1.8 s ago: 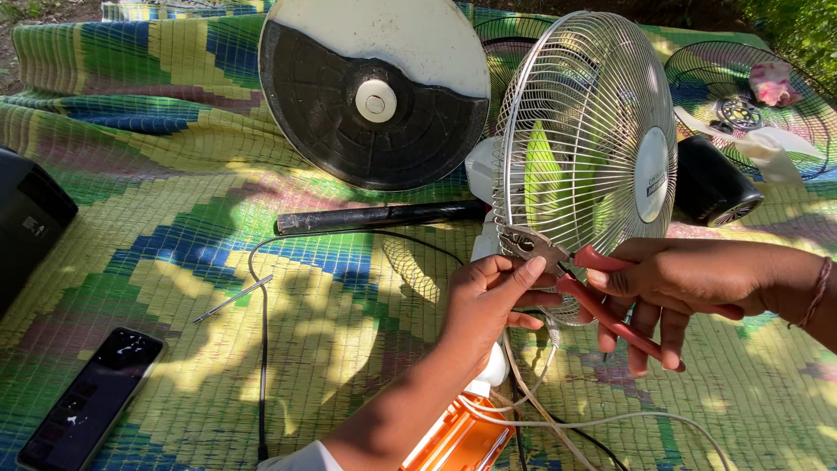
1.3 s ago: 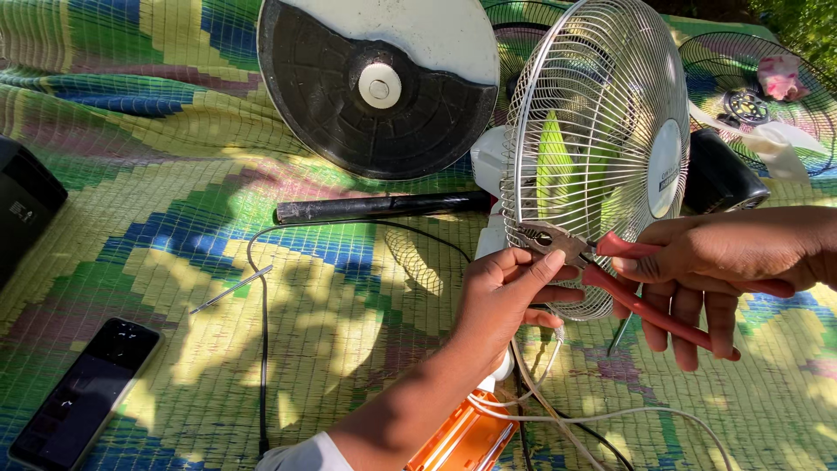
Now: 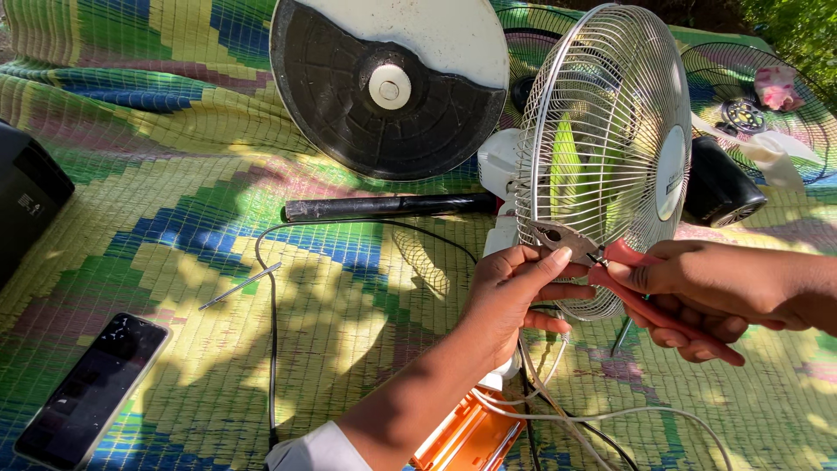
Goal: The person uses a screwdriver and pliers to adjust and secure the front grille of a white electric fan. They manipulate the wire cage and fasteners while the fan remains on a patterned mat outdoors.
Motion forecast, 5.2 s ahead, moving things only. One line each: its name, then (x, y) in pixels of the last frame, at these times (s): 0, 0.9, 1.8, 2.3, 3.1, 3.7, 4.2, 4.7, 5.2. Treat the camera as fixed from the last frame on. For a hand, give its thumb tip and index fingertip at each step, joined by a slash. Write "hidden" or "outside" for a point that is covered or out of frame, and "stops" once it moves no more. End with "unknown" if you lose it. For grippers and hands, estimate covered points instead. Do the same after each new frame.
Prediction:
red-handled pliers: (604, 264) (565, 285) (539, 305) (604, 300) (569, 310) (556, 319) (555, 266) (541, 260) (559, 268)
left hand: (561, 253)/(568, 264) (527, 285)/(524, 291) (507, 272)/(512, 277) (517, 279)/(516, 258) (553, 227)/(532, 202) (547, 221)/(532, 171) (538, 210)/(534, 175) (538, 206)/(535, 174) (544, 213)/(536, 176)
right hand: (617, 269)/(653, 319) (555, 289)/(551, 285) (529, 322)/(519, 342) (584, 317)/(549, 303) (591, 332)/(528, 316) (570, 338)/(524, 329) (563, 285)/(525, 270) (546, 270)/(507, 260) (569, 280)/(532, 276)

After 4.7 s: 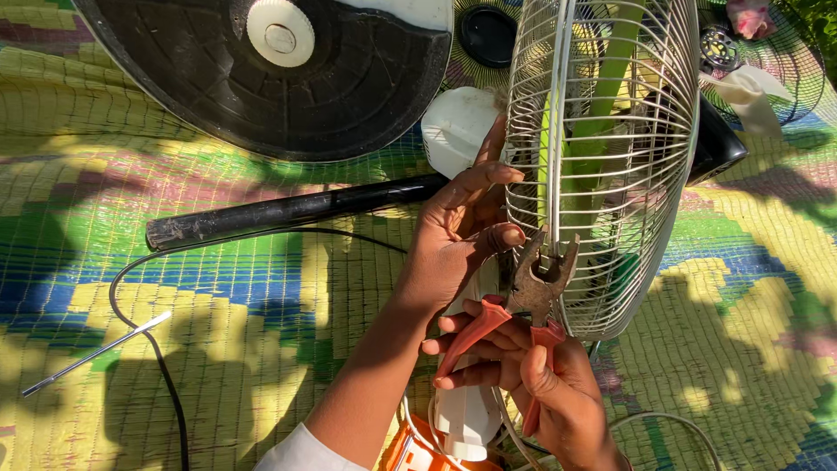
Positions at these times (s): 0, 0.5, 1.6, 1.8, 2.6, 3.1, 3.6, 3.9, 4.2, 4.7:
red-handled pliers: (526, 314) (554, 327) (533, 318) (533, 321) (538, 324) (522, 332) (518, 371) (535, 366) (525, 361) (522, 362)
white fan with green blades: (595, 147) (591, 147) (596, 140) (597, 138) (597, 145) (595, 150) (603, 145) (606, 143) (604, 147) (615, 150)
left hand: (520, 235)/(513, 184) (525, 240)/(515, 186) (516, 237)/(512, 186) (525, 236)/(517, 192) (518, 235)/(513, 195) (523, 240)/(517, 193) (523, 277)/(515, 195) (529, 285)/(518, 196) (535, 283)/(513, 199) (542, 289)/(520, 198)
right hand: (541, 346)/(474, 304) (579, 365)/(510, 326) (545, 352)/(485, 314) (520, 337)/(464, 333) (534, 355)/(475, 313) (528, 350)/(467, 314) (528, 405)/(468, 367) (542, 394)/(473, 374) (524, 390)/(465, 375) (511, 390)/(456, 382)

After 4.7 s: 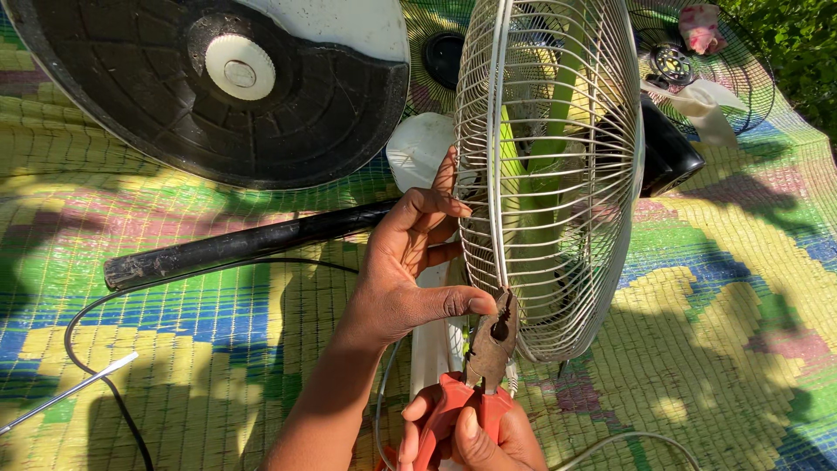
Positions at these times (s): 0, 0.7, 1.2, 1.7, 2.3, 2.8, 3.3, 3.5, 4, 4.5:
red-handled pliers: (479, 381) (485, 382) (536, 405) (656, 410) (564, 453) (733, 445) (780, 409) outside (729, 409) (771, 313)
white fan with green blades: (547, 167) (544, 162) (545, 179) (618, 176) (661, 189) (659, 183) (662, 188) (777, 214) (766, 238) (472, 218)
left hand: (484, 307)/(463, 216) (472, 296)/(455, 216) (503, 286)/(478, 253) (591, 311)/(557, 280) (599, 305)/(604, 292) (537, 259)/(550, 253) (537, 257)/(513, 212) (689, 294)/(598, 180) (694, 285)/(589, 81) (321, 373)/(307, 303)
right hand: (467, 411)/(415, 405) (464, 425)/(441, 438) (483, 420)/(498, 397) (640, 435)/(651, 406) (580, 462)/(585, 443) (735, 465)/(648, 413) (784, 424)/(722, 379) outside/(792, 365) (755, 409)/(709, 385) (781, 314)/(741, 302)

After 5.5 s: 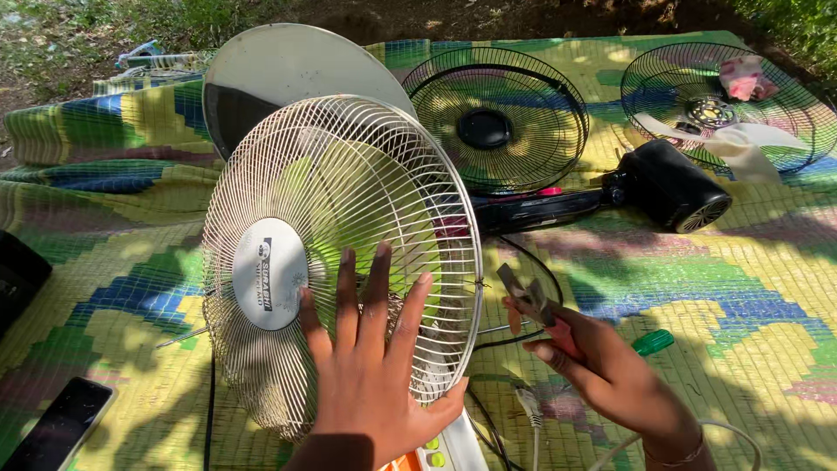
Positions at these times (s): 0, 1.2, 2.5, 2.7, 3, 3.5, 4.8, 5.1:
red-handled pliers: (544, 317) (583, 282) (484, 329) (514, 341) (554, 308) (534, 348) (518, 329) (525, 323)
white fan with green blades: (340, 268) (308, 276) (316, 279) (316, 279) (325, 277) (337, 268) (330, 258) (333, 269)
left hand: (460, 386)/(422, 274) (456, 317)/(471, 296) (393, 298)/(414, 284) (419, 299)/(430, 280) (439, 302)/(439, 296) (476, 274)/(488, 271) (542, 247)/(523, 239) (321, 281)/(320, 270)
right hand: (540, 350)/(531, 299) (585, 294)/(555, 284) (510, 337)/(459, 356) (531, 348)/(489, 364) (579, 321)/(522, 309) (566, 369)/(510, 380) (551, 336)/(505, 362) (556, 331)/(502, 347)

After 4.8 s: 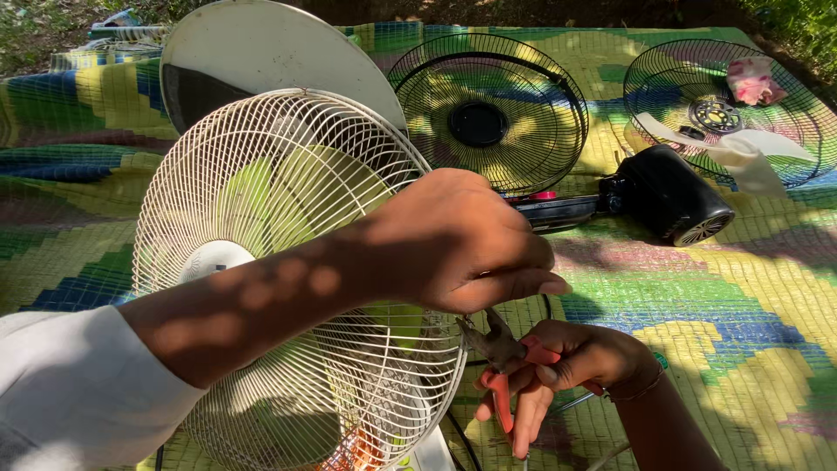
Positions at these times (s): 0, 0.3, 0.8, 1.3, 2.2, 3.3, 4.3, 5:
red-handled pliers: (513, 362) (521, 357) (507, 338) (495, 310) (506, 352) (504, 375) (539, 338) (534, 344)
white fan with green blades: (303, 285) (307, 298) (318, 292) (326, 293) (329, 289) (321, 288) (331, 290) (324, 289)
left hand: (545, 286)/(524, 271) (292, 311)/(291, 300) (139, 314)/(142, 301) (155, 328)/(153, 313) (166, 319)/(182, 303) (165, 320)/(185, 308) (193, 315)/(191, 308) (182, 317)/(196, 319)
right hand: (549, 376)/(496, 396) (554, 370)/(494, 381) (532, 351)/(474, 354) (495, 334)/(463, 334) (541, 360)/(494, 384) (505, 399)/(483, 396) (537, 352)/(505, 341) (545, 356)/(514, 363)

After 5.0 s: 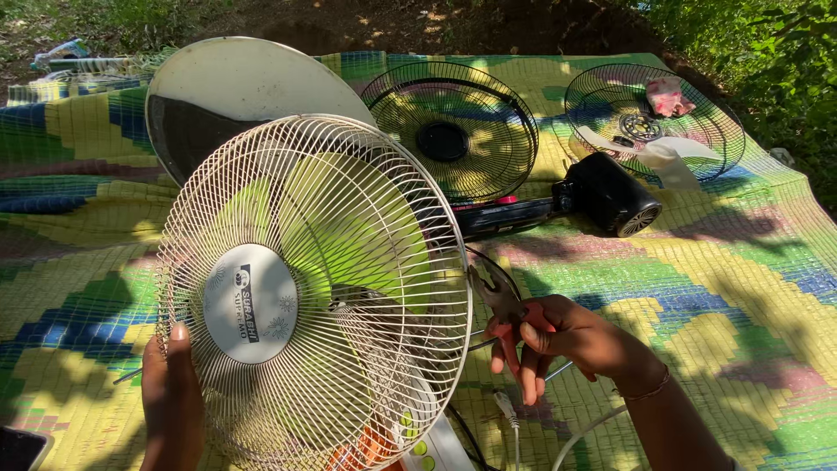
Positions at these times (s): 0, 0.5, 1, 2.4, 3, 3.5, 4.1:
red-handled pliers: (514, 318) (504, 308) (494, 309) (522, 307) (525, 292) (516, 314) (528, 325)
left hand: (178, 330)/(188, 334) (179, 328)/(174, 329) (176, 335)/(184, 346) (182, 325)/(185, 322) (174, 324)/(191, 327) (175, 324)/(191, 328) (174, 323)/(177, 316)
right hand: (525, 325)/(498, 338) (515, 317)/(493, 340) (503, 309)/(490, 352) (508, 319)/(478, 314) (527, 306)/(530, 267) (495, 311)/(511, 313) (497, 337)/(513, 360)

